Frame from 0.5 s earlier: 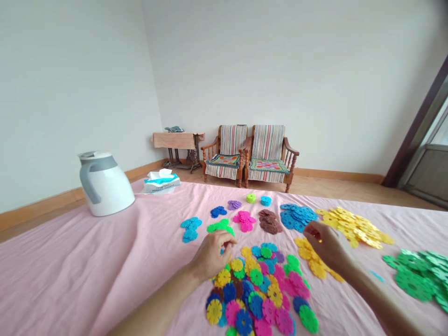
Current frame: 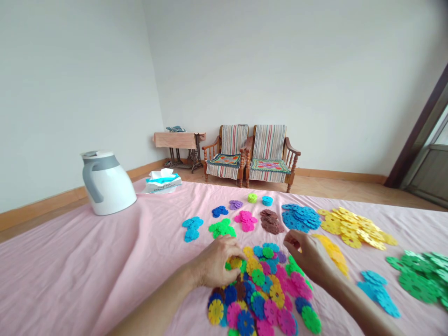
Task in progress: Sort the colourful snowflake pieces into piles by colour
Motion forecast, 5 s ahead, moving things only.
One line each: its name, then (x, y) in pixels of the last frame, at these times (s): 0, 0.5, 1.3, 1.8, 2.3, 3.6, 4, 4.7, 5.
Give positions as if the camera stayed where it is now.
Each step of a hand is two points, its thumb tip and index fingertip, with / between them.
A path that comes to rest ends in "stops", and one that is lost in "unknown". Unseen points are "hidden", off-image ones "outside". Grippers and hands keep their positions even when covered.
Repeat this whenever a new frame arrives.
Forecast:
yellow snowflake piece: (237, 263) (252, 261) (323, 243) hidden hidden hidden hidden hidden hidden
yellow snowflake piece: hidden hidden (253, 265) (253, 265) (255, 265) (315, 245) hidden hidden hidden
yellow snowflake piece: (277, 295) (277, 295) (277, 295) (277, 295) (277, 295) (277, 295) (276, 292) (276, 287) (285, 266)
left hand: (237, 272)/(250, 264) (252, 269)/(251, 236) (231, 239)/(237, 236) (229, 239)/(236, 238) stops
right hand: (288, 243)/(288, 249) (259, 264)/(252, 261) (322, 240)/(323, 242) (258, 270)/(255, 264) (266, 275)/(261, 270) (310, 242)/(310, 244) (288, 303)/(277, 282) (285, 289)/(283, 283) (292, 264)/(295, 263)

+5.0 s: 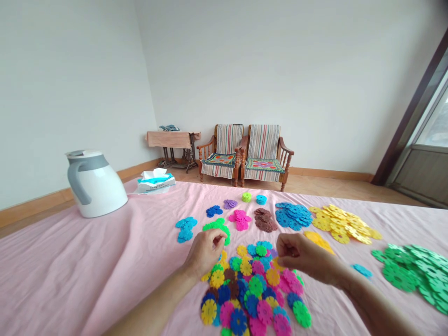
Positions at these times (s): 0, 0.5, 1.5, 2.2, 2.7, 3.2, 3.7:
yellow snowflake piece: (277, 264) (319, 237) hidden hidden hidden hidden hidden
right hand: (284, 262)/(287, 260) (318, 237)/(319, 239) (298, 244)/(301, 247) (281, 278)/(278, 268) (282, 277)/(280, 276) (278, 269)/(279, 273) (275, 265)/(287, 268)

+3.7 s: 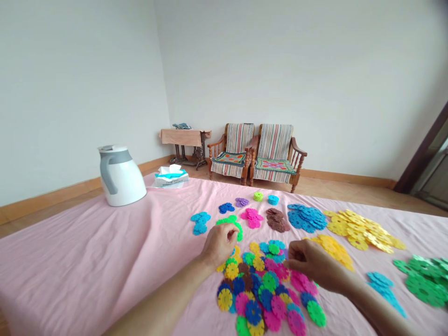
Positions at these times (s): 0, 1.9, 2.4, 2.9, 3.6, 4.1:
light blue snowflake piece: (265, 247) (263, 246) (230, 228) (195, 219) hidden hidden
left hand: (235, 233)/(241, 236) (266, 253)/(265, 247) (228, 226)/(231, 225) (192, 217)/(194, 214) (282, 249)/(280, 243) (285, 252)/(281, 242)

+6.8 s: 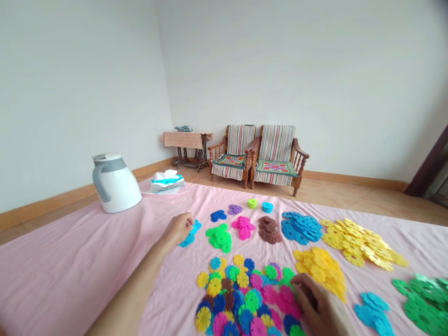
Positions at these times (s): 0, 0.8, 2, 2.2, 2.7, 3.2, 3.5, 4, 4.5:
light blue snowflake piece: (230, 271) (230, 270) (199, 224) (194, 226) hidden hidden hidden hidden hidden
light blue snowflake piece: (215, 264) (215, 264) (215, 264) (215, 264) (214, 262) (200, 233) (193, 231) hidden hidden
light blue snowflake piece: hidden hidden (229, 269) (229, 269) (229, 269) (229, 269) (229, 269) (230, 267) (220, 249)
left hand: (192, 227)/(194, 225) (232, 284)/(235, 269) (200, 225)/(199, 225) (188, 222)/(189, 221) (214, 277)/(215, 260) (200, 234)/(199, 232) (185, 226)/(187, 225) (229, 274)/(233, 266) (219, 251)/(222, 248)

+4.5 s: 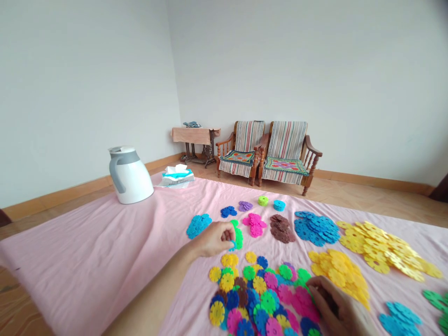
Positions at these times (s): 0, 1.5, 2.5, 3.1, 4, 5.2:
yellow snowflake piece: (232, 259) (245, 253) (340, 262) hidden hidden hidden
yellow snowflake piece: (226, 261) (226, 261) (226, 261) (233, 264) (273, 283) hidden
left hand: (231, 246)/(234, 243) (239, 255)/(239, 249) (242, 239)/(242, 241) (231, 259)/(233, 252) (270, 277)/(267, 273) (253, 265)/(257, 271)
right hand: (309, 289)/(308, 297) (310, 287)/(309, 296) (343, 264)/(342, 262) (340, 262)/(337, 257) (276, 277)/(276, 286) (287, 295)/(289, 299)

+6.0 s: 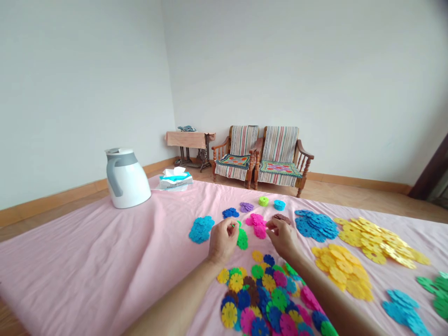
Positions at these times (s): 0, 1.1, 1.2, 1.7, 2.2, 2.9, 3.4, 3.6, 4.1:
pink snowflake piece: (279, 278) (279, 278) (281, 278) (273, 242) (264, 237) (264, 237) hidden hidden hidden
pink snowflake piece: hidden hidden hidden (299, 270) (299, 270) (292, 257) (266, 240) stops
right hand: (271, 230)/(267, 231) (296, 274)/(291, 270) (293, 284)/(286, 273) (278, 242)/(280, 243) (289, 252)/(289, 253) (300, 259)/(302, 260) (277, 234)/(275, 239) (292, 251)/(295, 258) (323, 307)/(314, 291)

